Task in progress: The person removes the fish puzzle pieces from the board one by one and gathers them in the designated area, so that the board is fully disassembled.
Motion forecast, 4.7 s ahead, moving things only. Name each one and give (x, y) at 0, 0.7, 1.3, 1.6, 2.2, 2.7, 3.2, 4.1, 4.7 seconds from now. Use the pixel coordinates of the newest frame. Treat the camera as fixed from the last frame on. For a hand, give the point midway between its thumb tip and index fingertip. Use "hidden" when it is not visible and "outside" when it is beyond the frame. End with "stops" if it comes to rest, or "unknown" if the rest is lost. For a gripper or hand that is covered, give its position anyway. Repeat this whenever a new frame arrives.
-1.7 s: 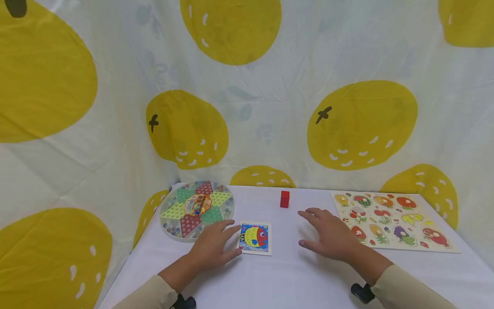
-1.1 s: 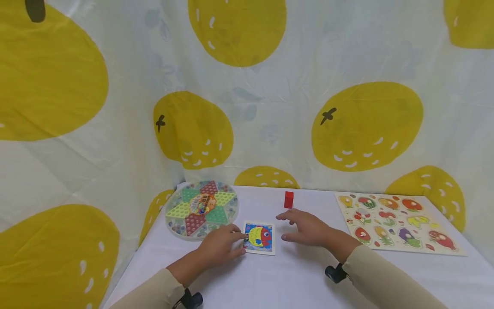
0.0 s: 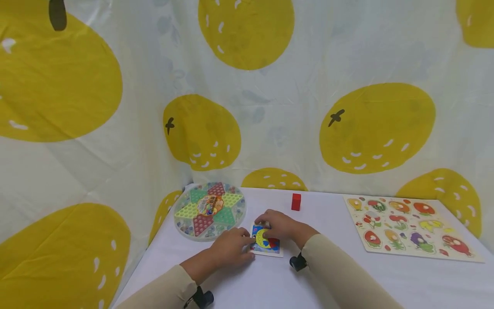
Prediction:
blue corner puzzle piece: (258, 230) (258, 230) (258, 230) (258, 229) (259, 228) (270, 224) (293, 229) (288, 229) (288, 231)
right hand: (263, 233) (263, 233) (264, 231) (265, 230) (262, 227) (277, 221) (297, 226) (292, 226) (272, 227)

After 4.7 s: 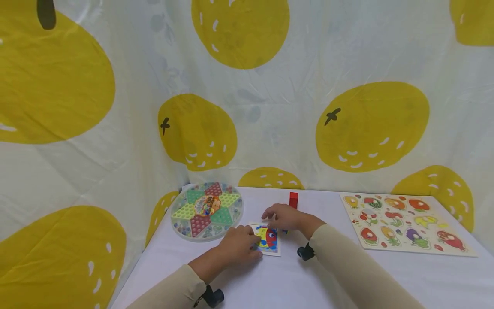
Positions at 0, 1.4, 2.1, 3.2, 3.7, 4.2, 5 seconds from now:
yellow and blue edge puzzle piece: (264, 230) (264, 230) (264, 229) (264, 227) (275, 225) (298, 229) (298, 229)
right hand: (269, 226) (267, 231) (269, 230) (266, 226) (280, 221) (302, 225) (298, 225)

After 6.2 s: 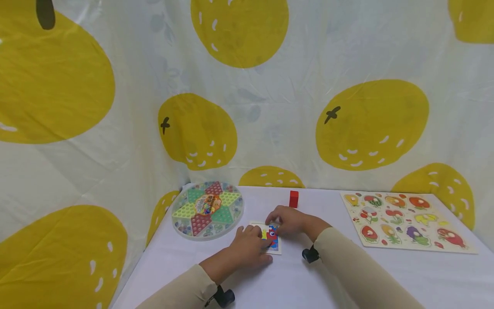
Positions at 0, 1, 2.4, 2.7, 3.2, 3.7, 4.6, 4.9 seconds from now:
blue and red corner puzzle piece: (273, 228) (273, 228) (290, 223) (310, 224) (317, 228) stops
left hand: (278, 253) (278, 253) (279, 253) (278, 253) (278, 253) (278, 255) (266, 256) (261, 257)
right hand: (275, 231) (274, 233) (293, 220) (311, 220) (317, 226) (316, 227) (301, 224) (280, 229)

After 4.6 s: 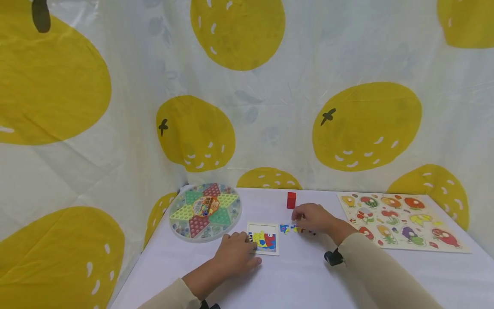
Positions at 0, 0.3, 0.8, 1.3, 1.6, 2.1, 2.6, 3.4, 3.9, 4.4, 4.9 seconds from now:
fish tail puzzle piece: (253, 237) (253, 237) (253, 237) (253, 237) (253, 237) (252, 236) (253, 236) (270, 234) (285, 239) stops
right hand: (299, 225) (277, 230) (260, 238) (258, 240) (258, 240) (258, 239) (258, 237) (275, 232) (290, 237) (289, 237) (282, 231)

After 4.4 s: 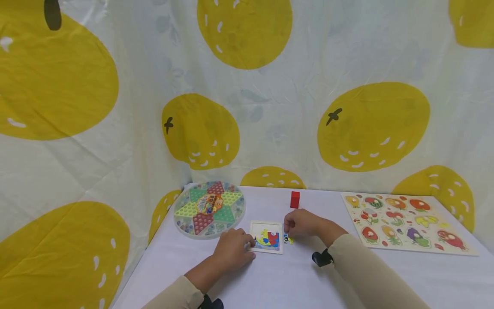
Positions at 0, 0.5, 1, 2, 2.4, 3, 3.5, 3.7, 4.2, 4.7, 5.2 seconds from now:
yellow fish body puzzle piece: (266, 235) (266, 235) (266, 235) (265, 233) (266, 233) (285, 232) (300, 237) (302, 239) stops
left hand: (260, 254) (261, 255) (270, 259) (269, 257) (269, 257) (269, 256) (269, 257) (269, 256) (270, 256) (270, 257) (274, 258)
right hand: (292, 236) (285, 230) (270, 236) (269, 237) (269, 233) (288, 228) (303, 235) (305, 235) (305, 234) (296, 231) (278, 235)

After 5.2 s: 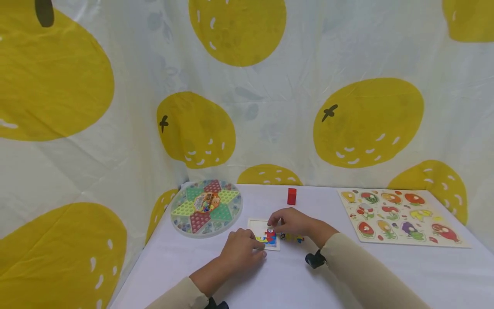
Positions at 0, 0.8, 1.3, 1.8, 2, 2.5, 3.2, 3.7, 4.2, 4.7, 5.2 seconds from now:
red fish head puzzle piece: (271, 234) (271, 236) (271, 236) (270, 234) (271, 233) (272, 233) (302, 237) (313, 236) stops
right hand: (275, 231) (273, 237) (273, 238) (272, 237) (273, 237) (274, 233) (303, 237) (313, 236) (315, 234) (306, 234) (281, 235)

